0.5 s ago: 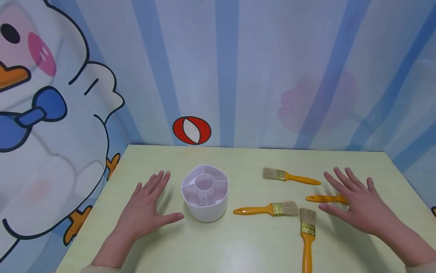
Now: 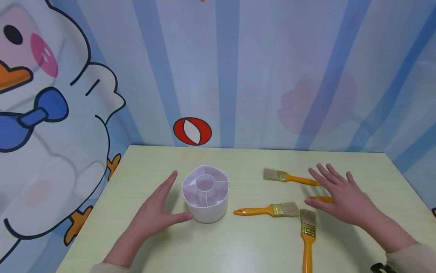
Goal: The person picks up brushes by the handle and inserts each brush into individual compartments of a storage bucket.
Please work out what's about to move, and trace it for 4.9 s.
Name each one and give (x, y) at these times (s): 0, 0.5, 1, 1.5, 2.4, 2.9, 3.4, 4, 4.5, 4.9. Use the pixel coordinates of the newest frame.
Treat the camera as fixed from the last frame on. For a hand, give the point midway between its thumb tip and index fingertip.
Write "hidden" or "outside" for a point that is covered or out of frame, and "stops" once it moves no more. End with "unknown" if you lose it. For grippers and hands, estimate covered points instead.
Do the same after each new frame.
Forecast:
orange-handled paintbrush: (290, 177) (290, 177) (290, 177) (290, 177) (288, 179) (287, 178) (277, 171) (255, 161) (236, 153) (223, 147)
right hand: (300, 181) (290, 178) (283, 175) (281, 176) (282, 175) (281, 175) (272, 169) (252, 158) (234, 151) (222, 146)

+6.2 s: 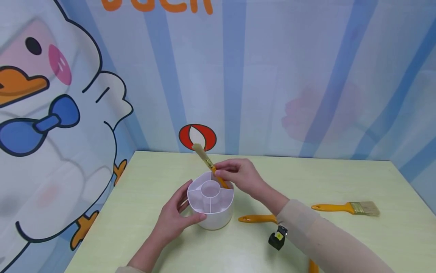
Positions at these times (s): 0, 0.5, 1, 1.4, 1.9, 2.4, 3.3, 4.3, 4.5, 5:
orange-handled paintbrush: (272, 218) (272, 218) (272, 218) (272, 218) (272, 218) (272, 218) (273, 217) (275, 208) stops
right hand: (214, 168) (212, 173) (212, 172) (222, 167) (246, 169) (261, 192) (272, 220) (283, 213) (281, 210) (271, 209)

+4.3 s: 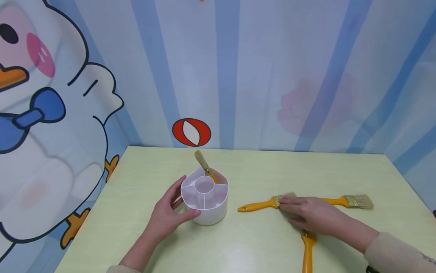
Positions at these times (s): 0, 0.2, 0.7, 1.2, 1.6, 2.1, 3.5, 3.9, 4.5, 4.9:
orange-handled paintbrush: (270, 203) (270, 201) (270, 202) (270, 202) (271, 203) (271, 204) (278, 197) (278, 194) stops
right hand: (277, 208) (276, 205) (266, 204) (266, 202) (268, 198) (255, 198) (270, 196) (274, 193) stops

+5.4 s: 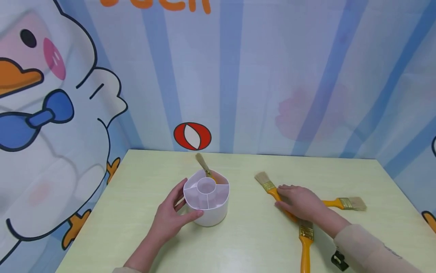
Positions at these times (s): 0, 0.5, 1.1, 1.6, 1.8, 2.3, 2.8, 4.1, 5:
orange-handled paintbrush: (275, 194) (268, 193) (262, 194) (259, 194) (257, 194) (256, 183) (243, 164) (202, 163) (196, 182)
right hand: (271, 192) (266, 190) (259, 190) (257, 190) (256, 190) (255, 182) (242, 164) (205, 166) (198, 177)

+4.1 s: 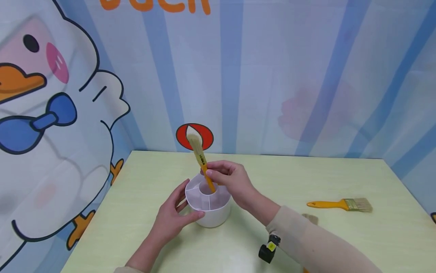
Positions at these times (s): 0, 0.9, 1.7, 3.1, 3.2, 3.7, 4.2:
orange-handled paintbrush: (204, 164) (198, 183) (206, 190) stops
orange-handled paintbrush: (309, 244) (309, 244) (309, 244) (309, 244) (309, 244) (309, 243) (293, 232)
right hand: (206, 167) (200, 178) (236, 173) (292, 214) (294, 219) (293, 228) (280, 214)

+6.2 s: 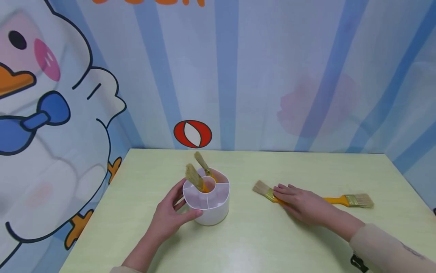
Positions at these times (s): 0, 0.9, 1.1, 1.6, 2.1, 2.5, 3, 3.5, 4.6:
orange-handled paintbrush: (277, 199) (277, 199) (277, 199) (274, 201) (265, 198) (259, 187) (246, 169) (222, 158) (218, 181)
right hand: (273, 194) (273, 193) (272, 194) (269, 195) (261, 193) (255, 185) (243, 166) (223, 156) (219, 175)

